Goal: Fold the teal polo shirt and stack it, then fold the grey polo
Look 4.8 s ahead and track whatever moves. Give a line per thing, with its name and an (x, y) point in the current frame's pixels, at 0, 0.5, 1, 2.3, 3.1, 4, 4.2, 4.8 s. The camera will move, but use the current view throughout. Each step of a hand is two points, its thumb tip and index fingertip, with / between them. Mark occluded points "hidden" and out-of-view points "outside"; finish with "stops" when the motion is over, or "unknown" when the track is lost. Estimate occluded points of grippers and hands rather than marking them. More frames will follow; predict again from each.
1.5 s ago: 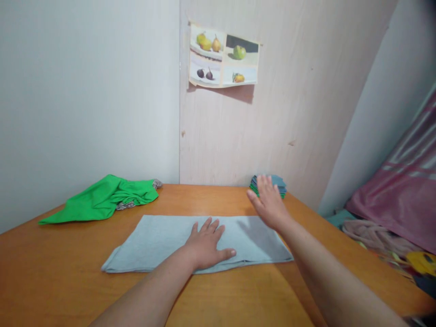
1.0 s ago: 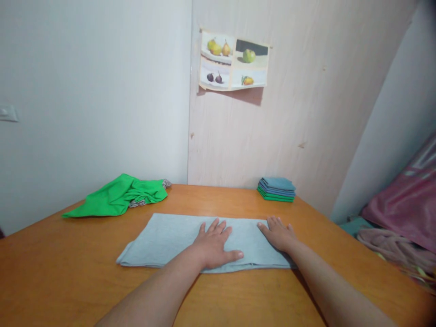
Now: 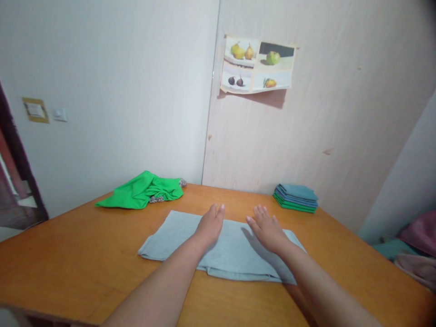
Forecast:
right hand: (247, 220)/(254, 210) (227, 235)/(234, 221) (222, 243)/(224, 227) stops

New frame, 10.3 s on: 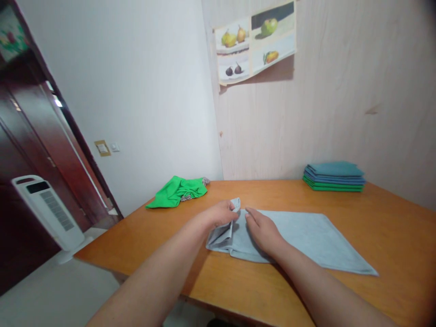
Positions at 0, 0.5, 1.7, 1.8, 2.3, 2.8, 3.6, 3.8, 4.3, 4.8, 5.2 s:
grey polo shirt: (262, 236) (272, 237) stops
left hand: (237, 221)/(237, 219) (247, 222)/(242, 222) (254, 218)/(248, 209) (257, 223)/(248, 214) (240, 222)/(232, 211) (251, 240)/(244, 222) (246, 224)/(244, 214) (248, 224)/(245, 214) (250, 224)/(244, 213) unknown
right hand: (247, 217)/(245, 210) (254, 210)/(250, 208) (263, 203)/(257, 208) (265, 204)/(259, 209) (266, 204)/(261, 211) (268, 204)/(264, 214) (250, 225)/(254, 213) (250, 226)/(256, 213) (257, 221)/(266, 210) (284, 219)/(297, 209) (301, 223)/(313, 214)

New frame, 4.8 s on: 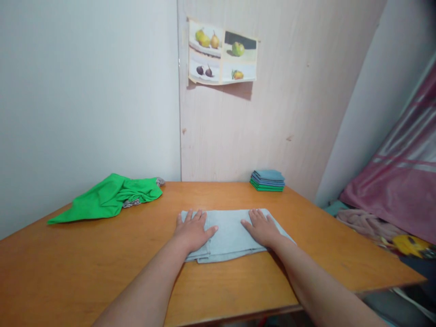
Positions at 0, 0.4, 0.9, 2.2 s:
grey polo shirt: (233, 233) (233, 233) (234, 233) (218, 237)
right hand: (241, 217)/(249, 207) (252, 218)/(259, 210) (270, 223)/(279, 226) (226, 231)/(225, 222)

